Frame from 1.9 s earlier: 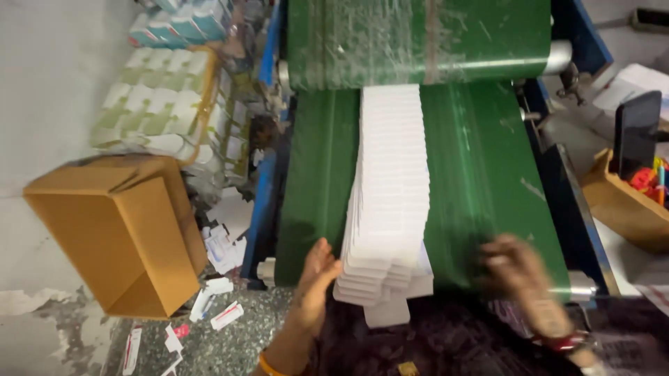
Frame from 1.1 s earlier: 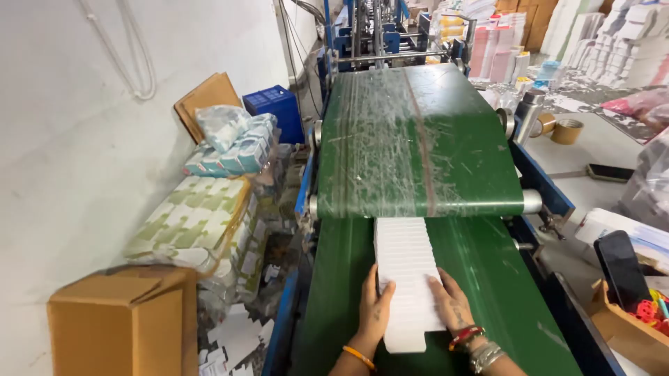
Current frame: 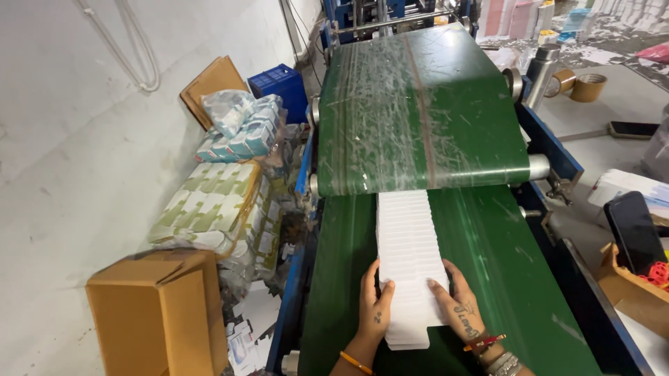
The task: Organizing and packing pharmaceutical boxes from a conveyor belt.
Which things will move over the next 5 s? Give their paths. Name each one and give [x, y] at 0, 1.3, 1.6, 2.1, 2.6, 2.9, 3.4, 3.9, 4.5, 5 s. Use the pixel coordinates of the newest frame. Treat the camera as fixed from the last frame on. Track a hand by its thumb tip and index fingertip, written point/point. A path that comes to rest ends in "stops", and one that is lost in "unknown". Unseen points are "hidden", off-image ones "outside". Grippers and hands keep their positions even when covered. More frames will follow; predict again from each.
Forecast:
stack of flat white medicine cartons: [410, 272] [436, 249] [434, 246] [422, 258] [420, 274] [419, 275] [417, 261] [412, 267] [411, 272] [412, 275]
left hand: [391, 281]/[380, 261] [394, 261]/[378, 241] [393, 261]/[377, 239] [394, 274]/[377, 250] [396, 287]/[380, 261] [392, 288]/[377, 265] [386, 239]/[379, 229] [385, 249]/[377, 239] [385, 259]/[378, 250] [382, 264]/[377, 254]
right hand: [431, 282]/[443, 263] [436, 261]/[443, 245] [437, 259]/[441, 242] [435, 273]/[445, 255] [437, 284]/[445, 266] [441, 285]/[452, 269] [432, 238]/[439, 232] [431, 244]/[435, 237] [432, 258]/[438, 249] [432, 264]/[437, 254]

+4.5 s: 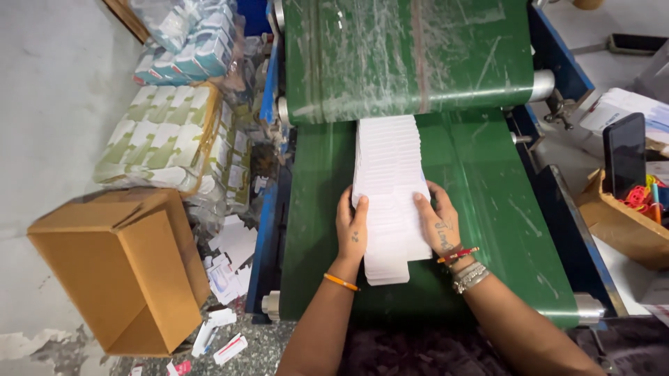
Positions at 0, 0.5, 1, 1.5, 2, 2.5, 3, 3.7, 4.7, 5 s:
stack of flat white medicine cartons: [391, 204] [389, 205] [394, 207] [408, 183] [408, 221] [411, 230] [412, 241] [412, 221] [386, 223] [390, 215]
left hand: [364, 197]/[357, 186] [361, 202]/[356, 190] [347, 180]/[369, 174] [372, 128]/[386, 133] [385, 158]/[376, 154] [388, 203]/[394, 185] [383, 266]/[344, 196] [401, 261]/[405, 176] [383, 238]/[394, 179] [395, 239]/[403, 173]
right hand: [417, 194]/[423, 183] [416, 201]/[421, 189] [429, 169]/[406, 172] [419, 117]/[410, 127] [419, 161]/[415, 163] [434, 192]/[429, 175] [425, 276]/[415, 234] [384, 306]/[368, 301] [649, 216]/[656, 216] [643, 182]/[646, 187]

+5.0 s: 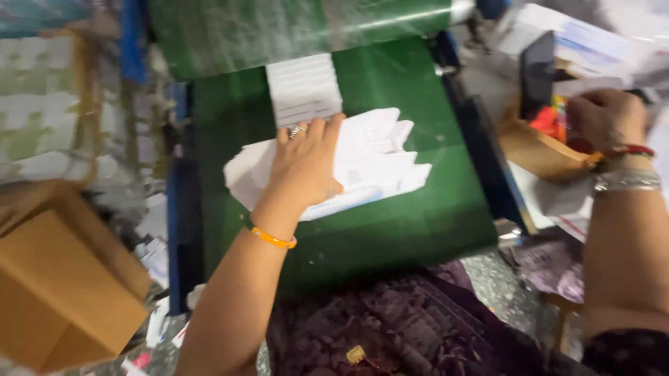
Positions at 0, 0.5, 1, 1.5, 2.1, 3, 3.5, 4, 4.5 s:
stack of flat white medicine cartons: [329, 167] [342, 170] [341, 177] [334, 159] [338, 168] [327, 184] [333, 187] [338, 193] [348, 180]
thin rubber band: hidden [396, 101] [355, 113] [442, 126] hidden hidden hidden hidden hidden
left hand: [338, 192]/[339, 116] [340, 177]/[365, 105] [342, 188]/[362, 113] [336, 159]/[370, 101] [334, 180]/[340, 109] [234, 195]/[230, 186] [259, 189]/[256, 172] [352, 216]/[336, 137] [360, 209]/[332, 145]
right hand: [570, 101]/[571, 106] [407, 88]/[408, 92] [366, 105]/[364, 110] [568, 143]/[548, 134] [372, 181]/[358, 116] [339, 199]/[312, 140] [340, 205]/[314, 142] [360, 213]/[327, 149] [407, 112]/[391, 81]

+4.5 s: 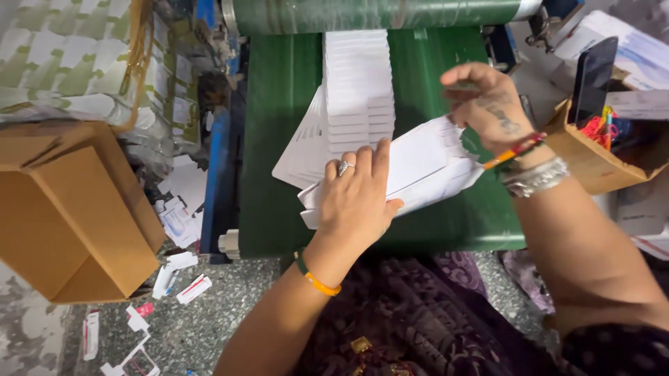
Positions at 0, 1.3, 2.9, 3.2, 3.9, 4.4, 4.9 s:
stack of flat white medicine cartons: [392, 175] [402, 197] outside outside outside [654, 206] hidden
stack of flat white medicine cartons: [353, 99] [353, 99] [353, 99] [353, 99] [353, 99] [353, 99] [354, 192]
left hand: [398, 206]/[382, 138] [363, 234]/[332, 170] unknown
right hand: [459, 117]/[448, 84] [496, 209]/[491, 153] outside outside outside [484, 214]/[482, 200] [394, 285]/[391, 259]

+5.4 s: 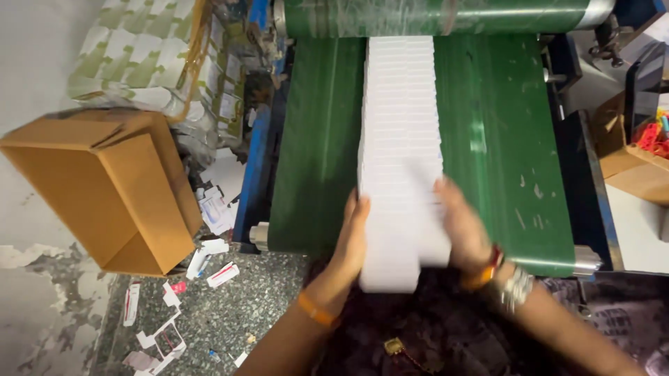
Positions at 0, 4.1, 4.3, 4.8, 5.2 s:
stack of flat white medicine cartons: [402, 172] [394, 180] [385, 181] [406, 167] [396, 154]
left hand: [364, 198]/[372, 182] [299, 259]/[309, 235] [307, 213]/[315, 200] [362, 154]/[361, 143] [365, 127]/[350, 105]
right hand: [438, 182]/[420, 172] [449, 219]/[440, 204] [451, 220]/[435, 204] [456, 158]/[428, 149] [436, 131]/[445, 121]

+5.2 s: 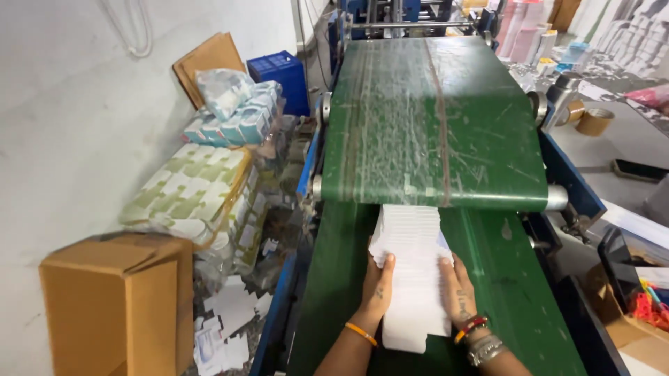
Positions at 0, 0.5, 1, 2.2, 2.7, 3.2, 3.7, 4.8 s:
stack of flat white medicine cartons: [412, 277] [407, 273] [407, 269] [422, 256] [431, 273] [449, 313] [461, 333] [431, 287]
left hand: [391, 253]/[375, 236] [384, 256]/[370, 235] [383, 255]/[370, 235] [388, 201]/[405, 207] [409, 233]/[404, 226] [428, 280]/[418, 255] [440, 351]/[403, 281] [433, 312]/[439, 245]
right hand: [444, 258]/[448, 251] [436, 261]/[442, 252] [436, 264]/[441, 254] [442, 196]/[425, 207] [456, 231]/[440, 233] [469, 287]/[452, 278] [480, 354]/[466, 302] [562, 303]/[528, 284]

